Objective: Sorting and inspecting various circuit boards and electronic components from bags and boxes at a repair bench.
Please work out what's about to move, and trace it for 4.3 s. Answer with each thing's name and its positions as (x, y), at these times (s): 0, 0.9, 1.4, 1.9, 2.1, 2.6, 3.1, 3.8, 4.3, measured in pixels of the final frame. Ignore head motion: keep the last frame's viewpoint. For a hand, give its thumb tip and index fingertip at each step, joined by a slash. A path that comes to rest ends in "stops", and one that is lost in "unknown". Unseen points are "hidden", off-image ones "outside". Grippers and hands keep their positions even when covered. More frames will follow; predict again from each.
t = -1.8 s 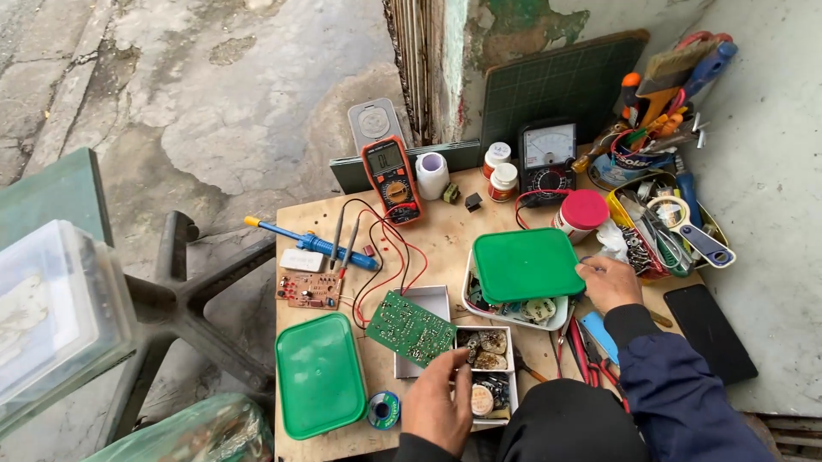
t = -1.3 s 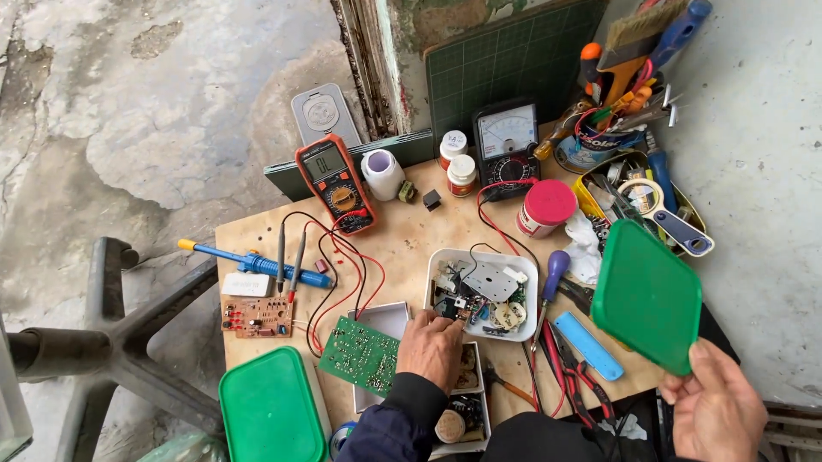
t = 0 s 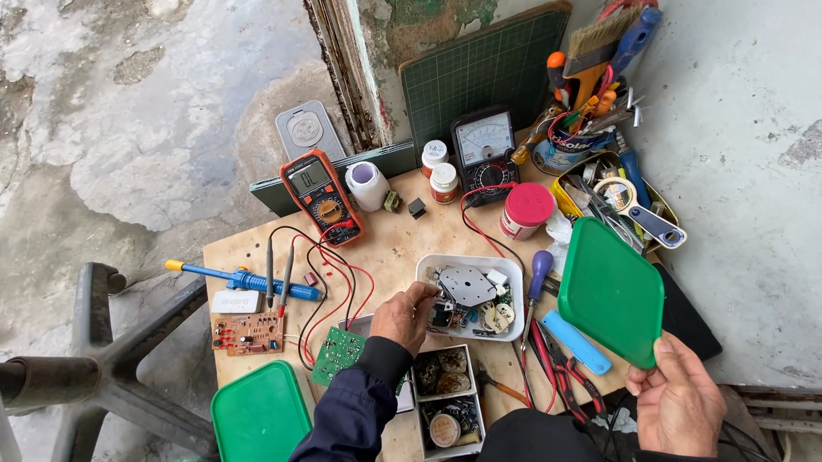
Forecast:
green plastic lid: (611, 291) (475, 298) (476, 296) (474, 299) (477, 300) (494, 258) (264, 278) (149, 352) outside
white plastic tub of parts: (470, 298) (474, 302) (476, 300) (475, 302) (478, 303) (495, 261) (279, 289) (174, 358) outside
left hand: (429, 302)/(436, 295) (422, 303)/(411, 280) (420, 282)/(418, 270) (416, 284)/(420, 258) (416, 284)/(421, 258) (438, 245)/(425, 228) (194, 321)/(193, 281) (70, 429)/(83, 394) outside
right hand: (658, 342)/(657, 333) (531, 314)/(530, 305) (527, 308)/(526, 313) (523, 294)/(526, 294) (524, 295)/(526, 303) (545, 272)/(546, 278) (404, 353)/(399, 322) (295, 441)/(298, 421) (338, 408)/(342, 393)

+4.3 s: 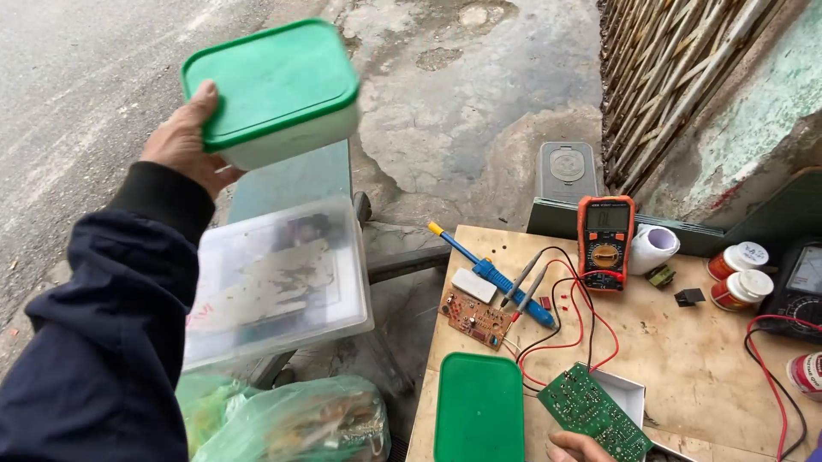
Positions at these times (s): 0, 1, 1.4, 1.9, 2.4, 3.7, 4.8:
green plastic lid: (270, 81) (252, 175) stops
white plastic tub of parts: (277, 105) (264, 189) stops
green circuit board: (593, 413) (593, 413) (593, 413) (603, 413) outside (530, 394) (445, 315)
white two-compartment box: outside outside outside outside outside outside (706, 380)
left hand: (216, 86)/(223, 101) (483, 439)/(471, 377) (549, 396)/(541, 361) (562, 385)/(554, 378) outside (485, 400)/(478, 386) (411, 327)/(406, 322)

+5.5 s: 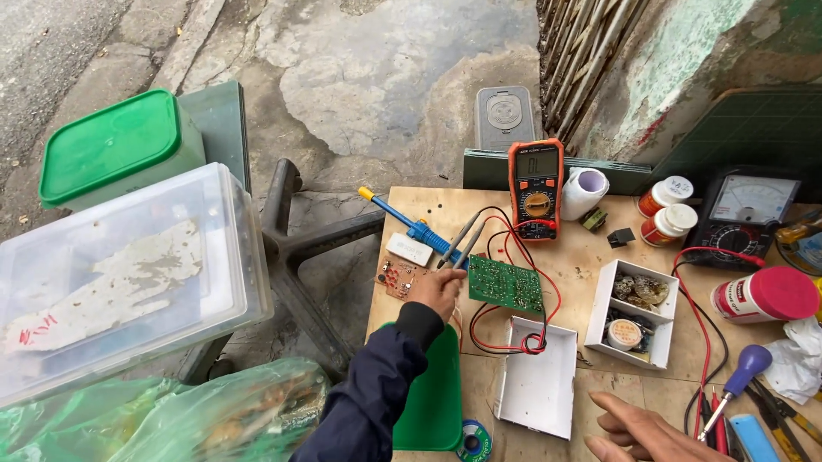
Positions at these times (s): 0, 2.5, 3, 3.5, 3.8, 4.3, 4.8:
closed tub with green lid: (424, 391) (424, 391) (407, 385) (395, 314) stops
solder wire spool: (473, 441) (473, 441) (473, 441) (473, 441) (458, 449) (451, 417) outside
left hand: (453, 279)/(460, 273) (433, 216)/(408, 206) (425, 447)/(397, 383) (452, 436)/(442, 392) (462, 461)/(450, 419) (463, 421)/(426, 380) (569, 369)/(544, 346)
right hand: (597, 445)/(591, 388) (618, 432)/(607, 391) outside/(591, 430) outside outside outside outside

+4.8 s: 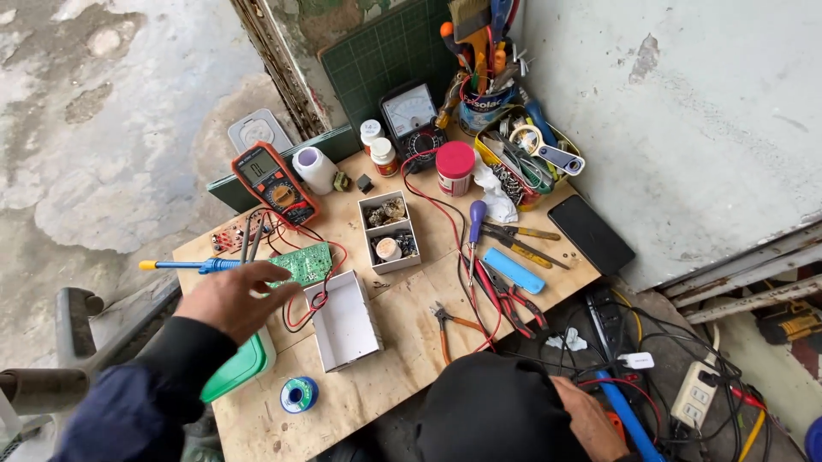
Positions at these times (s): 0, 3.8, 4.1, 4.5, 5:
black smartphone: (591, 234) (579, 200) stops
jar with pink lid: (455, 167) (455, 167) (455, 167) (455, 167) (441, 180)
crumpled white tissue: (495, 195) (495, 195) (495, 195) (495, 195) (470, 182)
flat light-blue case: (512, 269) (512, 269) (512, 269) (507, 267) (502, 251)
yellow-handled metal files: (523, 243) (523, 243) (514, 233) (498, 246) hidden
purple-handled screwdriver: (477, 223) (477, 223) (477, 223) (468, 200) (458, 147)
right hand: (544, 398)/(538, 371) (584, 242)/(599, 223) (524, 248)/(535, 225) (516, 259)/(510, 237) (478, 226)/(481, 206)

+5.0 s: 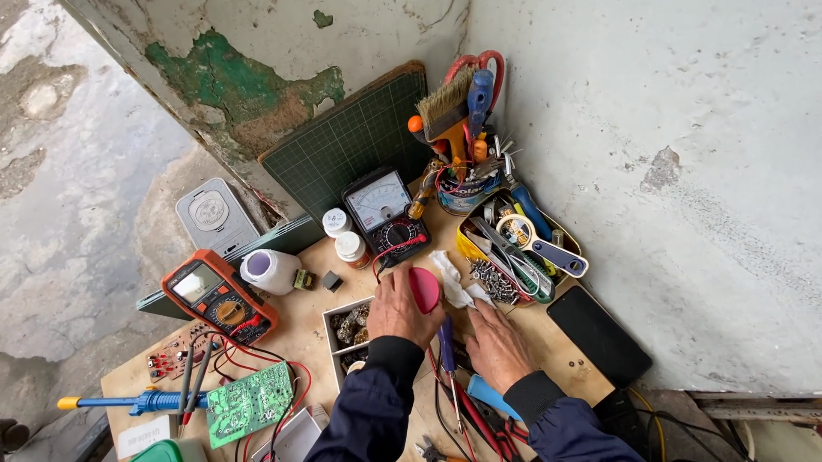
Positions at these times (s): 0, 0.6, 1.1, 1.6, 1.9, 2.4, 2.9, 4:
jar with pink lid: (423, 291) (392, 294) stops
crumpled white tissue: (457, 284) (478, 360) (445, 401) (445, 392) (444, 396) (443, 409) (405, 424) (413, 441)
yellow tool tin: (516, 249) (516, 249) (514, 251) (506, 258) (502, 260) (478, 302) (474, 311) (474, 311)
magnifying glass with blue handle: (541, 245) (541, 245) (541, 245) (541, 245) (541, 245) (541, 245) (541, 245) (543, 432)
blue-handled pliers: (530, 212) (530, 212) (530, 212) (530, 212) (530, 212) (530, 212) (519, 312) (557, 454)
left hand: (439, 306)/(410, 266) (499, 371)/(478, 319) (449, 424)/(431, 365) (452, 406)/(427, 365) (448, 415)/(422, 375) (448, 430)/(425, 394) (470, 389)/(449, 358) outside/(518, 442)
right hand: (470, 336)/(471, 310) (488, 350)/(474, 345) (585, 261)/(594, 251) (571, 267)/(562, 277) (562, 286)/(558, 300) (501, 356)/(510, 370) (536, 279)/(536, 288) (530, 379)/(518, 377)

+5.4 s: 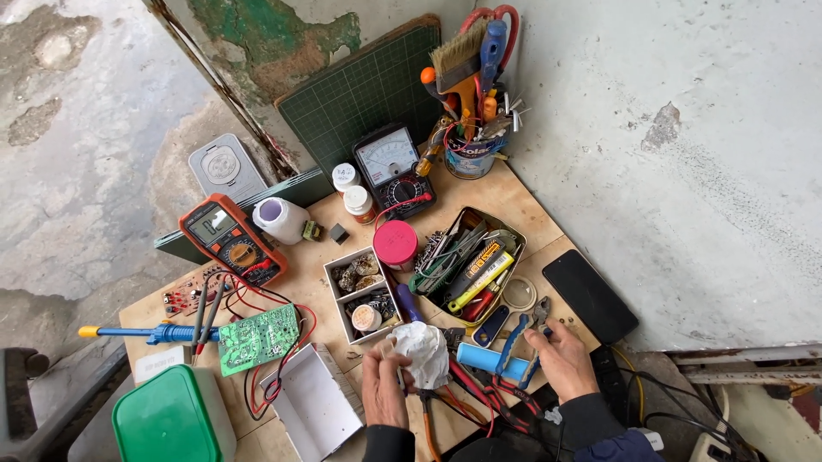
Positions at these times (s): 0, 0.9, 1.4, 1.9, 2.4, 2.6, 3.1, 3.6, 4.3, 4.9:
blue-handled pliers: (524, 344) (514, 309) stops
green utility knife: (443, 267) (443, 267) (495, 297) (524, 321) (530, 316) (530, 304) (565, 314) (556, 324) (551, 320) (583, 310)
steel forceps scissors: hidden hidden (441, 259) (441, 259) (441, 247) (443, 277) (537, 323) (535, 332) (536, 330) (562, 302)
yellow and black blade cases: (479, 276) (479, 276) (479, 276) (479, 276) (479, 276) (479, 276) (479, 276) (488, 261) (519, 304) (551, 328)
left hand: (393, 356)/(400, 353) (437, 291)/(425, 283) (457, 343)/(458, 334) (456, 299)/(454, 284) (451, 272)/(447, 275) (449, 277)/(450, 279) (477, 291)/(467, 279) (478, 288)/(465, 273) (512, 330)/(507, 308) (488, 328)/(486, 324)
right hand: (527, 330)/(543, 322) (454, 247)/(458, 260) (491, 281)/(476, 285) (498, 305)/(497, 311) (502, 301)/(501, 305) (505, 293)/(499, 286) (536, 297)/(531, 319) (526, 305)/(528, 322) (526, 303)/(517, 301) (558, 307)/(534, 311)

